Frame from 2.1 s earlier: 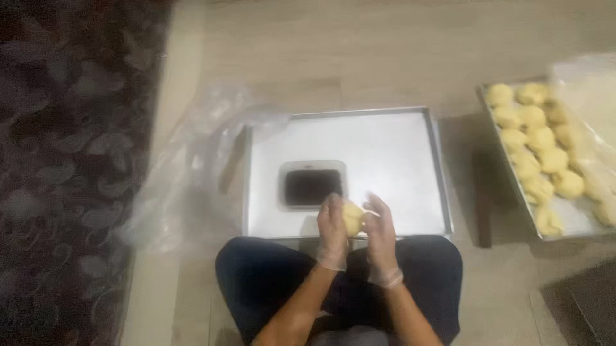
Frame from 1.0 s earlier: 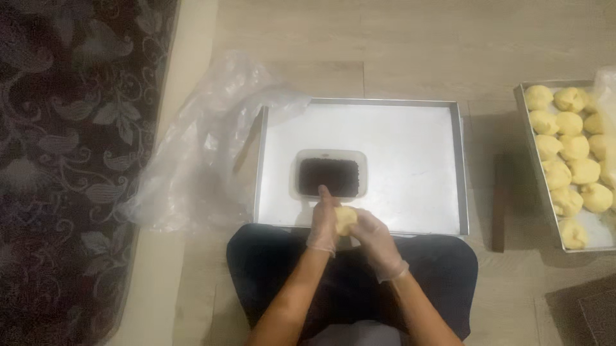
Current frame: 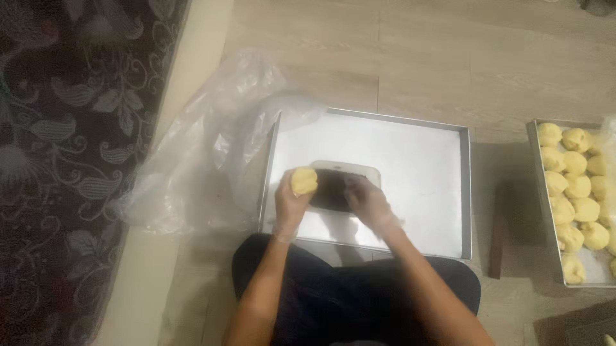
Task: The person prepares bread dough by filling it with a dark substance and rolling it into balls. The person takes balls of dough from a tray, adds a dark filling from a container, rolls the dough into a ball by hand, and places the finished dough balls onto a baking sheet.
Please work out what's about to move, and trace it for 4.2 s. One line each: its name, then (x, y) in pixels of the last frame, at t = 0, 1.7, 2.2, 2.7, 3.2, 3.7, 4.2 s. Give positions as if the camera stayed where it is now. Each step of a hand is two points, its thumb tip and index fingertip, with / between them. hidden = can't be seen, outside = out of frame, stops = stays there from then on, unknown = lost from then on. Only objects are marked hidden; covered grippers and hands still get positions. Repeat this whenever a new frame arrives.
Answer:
yellow dough ball: (303, 181) (292, 175) (282, 173) (288, 168) (304, 173) (320, 179) (321, 182)
white container of dark filling: (341, 188) (329, 185) stops
left hand: (316, 189)/(302, 170) (306, 173)/(293, 173) (295, 172)/(284, 171) (297, 172)/(286, 159) (314, 179)/(303, 160) (332, 183)/(323, 167) (331, 188)/(326, 171)
right hand: (343, 190)/(349, 180) (398, 170)/(403, 173) (491, 302)/(482, 302) (343, 182)/(342, 180) (320, 193)/(316, 184) (332, 177)/(332, 172) (327, 184)/(323, 173)

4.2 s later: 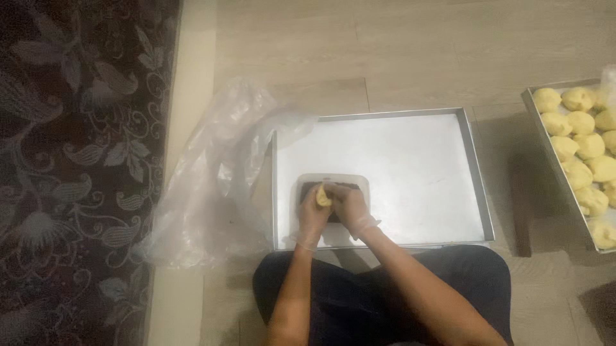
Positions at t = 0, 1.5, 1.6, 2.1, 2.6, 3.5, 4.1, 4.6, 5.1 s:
yellow dough ball: (323, 196) (324, 193) (328, 193) (326, 190) (335, 201) (331, 193) (333, 204) (337, 199) (340, 196)
left hand: (335, 201)/(327, 185) (339, 196)/(326, 183) (338, 197)/(329, 183) (341, 189)/(331, 177) (341, 197)/(336, 184) (331, 186)/(333, 184) (325, 184)/(336, 187) (336, 192)/(342, 198) (336, 190)/(346, 184)
right hand: (330, 197)/(324, 187) (329, 184)/(331, 182) (342, 196)/(344, 194) (343, 192)/(343, 186) (330, 200)/(331, 195) (335, 188)/(339, 181) (335, 201)/(341, 202) (341, 194)/(342, 191) (353, 196)/(347, 192)

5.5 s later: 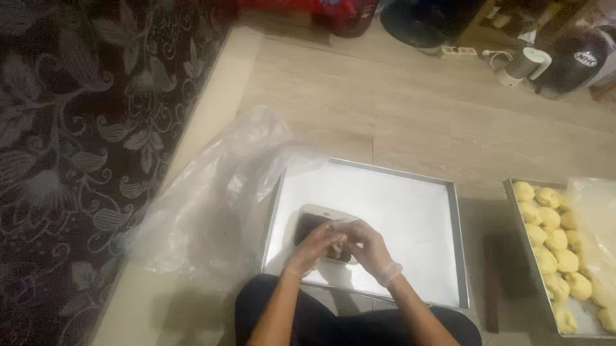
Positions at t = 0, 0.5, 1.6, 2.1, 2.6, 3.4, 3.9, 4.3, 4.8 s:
yellow dough ball: (338, 241) (341, 233) (334, 238) (333, 230) (350, 231) (435, 197) stops
yellow dough ball: (524, 191) (524, 191) (524, 191) (524, 191) (524, 191) (524, 191) (524, 191) (517, 194) (552, 199)
left hand: (347, 233)/(345, 227) (346, 231)/(351, 227) (342, 224)/(342, 223) (343, 229)/(344, 223) (330, 219)/(350, 216) (317, 222)/(323, 219) (318, 225)/(325, 218) (316, 222)/(323, 216) (334, 265)/(335, 268)
right hand: (338, 242)/(339, 233) (349, 233)/(348, 230) (339, 240)/(337, 231) (339, 239)/(338, 233) (344, 235)/(355, 220) (426, 202)/(443, 202) (451, 195)/(452, 193) (515, 205)/(519, 197) (568, 201)/(561, 189)

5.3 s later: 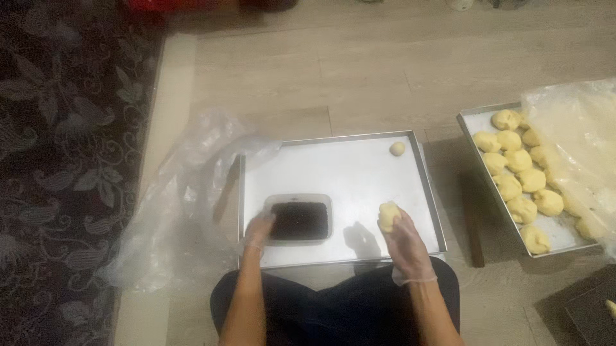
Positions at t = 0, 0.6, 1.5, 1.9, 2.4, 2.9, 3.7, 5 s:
yellow dough ball: (389, 217) (347, 235) (319, 235) (319, 245) (316, 248) (312, 255) (314, 244) (319, 244)
white container of dark filling: (298, 219) (335, 233) stops
left hand: (272, 208)/(255, 210) (331, 220)/(337, 216) (312, 227)/(312, 217) (305, 226)/(321, 238) (303, 227)/(320, 239) (310, 253)/(313, 248) (302, 223)/(316, 234) (306, 224)/(322, 233)
right hand: (392, 215)/(389, 201) (351, 235)/(350, 219) (422, 164)/(435, 152) (418, 162)/(418, 167) (420, 145)/(419, 148) (408, 144)/(408, 149) (422, 145)/(427, 153) (440, 229)/(453, 217)

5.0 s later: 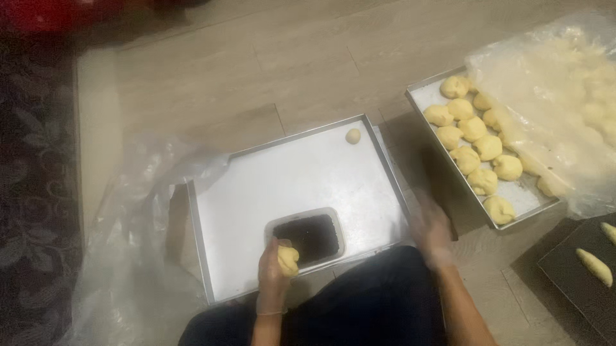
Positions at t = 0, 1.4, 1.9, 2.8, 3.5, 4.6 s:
yellow dough ball: (288, 259) (279, 265) (273, 272) (278, 269) (285, 266) (319, 254)
left hand: (271, 240)/(290, 245) (260, 244)/(278, 247) (258, 251)/(276, 247) (261, 245)/(280, 245) (272, 247)/(283, 241) (297, 228)/(315, 237)
right hand: (409, 213)/(419, 197) (434, 224)/(436, 231) (393, 230)/(394, 227) (471, 291)/(476, 290) (347, 247)/(371, 209) (321, 250)/(322, 242)

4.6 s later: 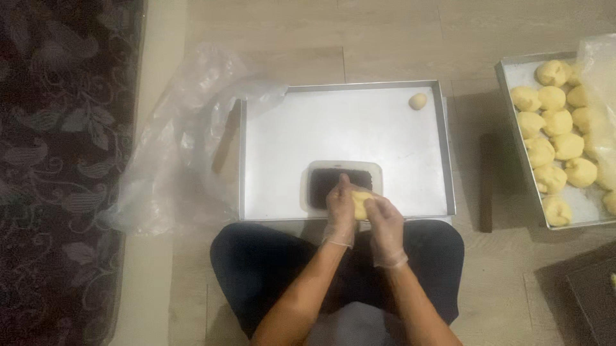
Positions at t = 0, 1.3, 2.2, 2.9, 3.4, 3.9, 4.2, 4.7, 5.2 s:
yellow dough ball: (361, 204) (333, 181) (340, 188) (341, 187) (337, 189) (345, 192) (334, 201) (335, 199) (342, 196)
left hand: (346, 174)/(360, 188) (344, 191)/(331, 174) (349, 197)/(339, 174) (344, 196)/(344, 174) (342, 188)/(346, 185) (342, 182)/(351, 175) (345, 194)/(341, 169) (349, 201)/(344, 184) (350, 201)/(347, 179)
right hand: (366, 200)/(367, 193) (353, 202)/(361, 176) (345, 184)/(348, 176) (346, 187)/(350, 185) (344, 189)/(347, 185) (341, 189)/(346, 183) (334, 203)/(336, 191) (335, 208)/(342, 195) (343, 199)/(347, 190)

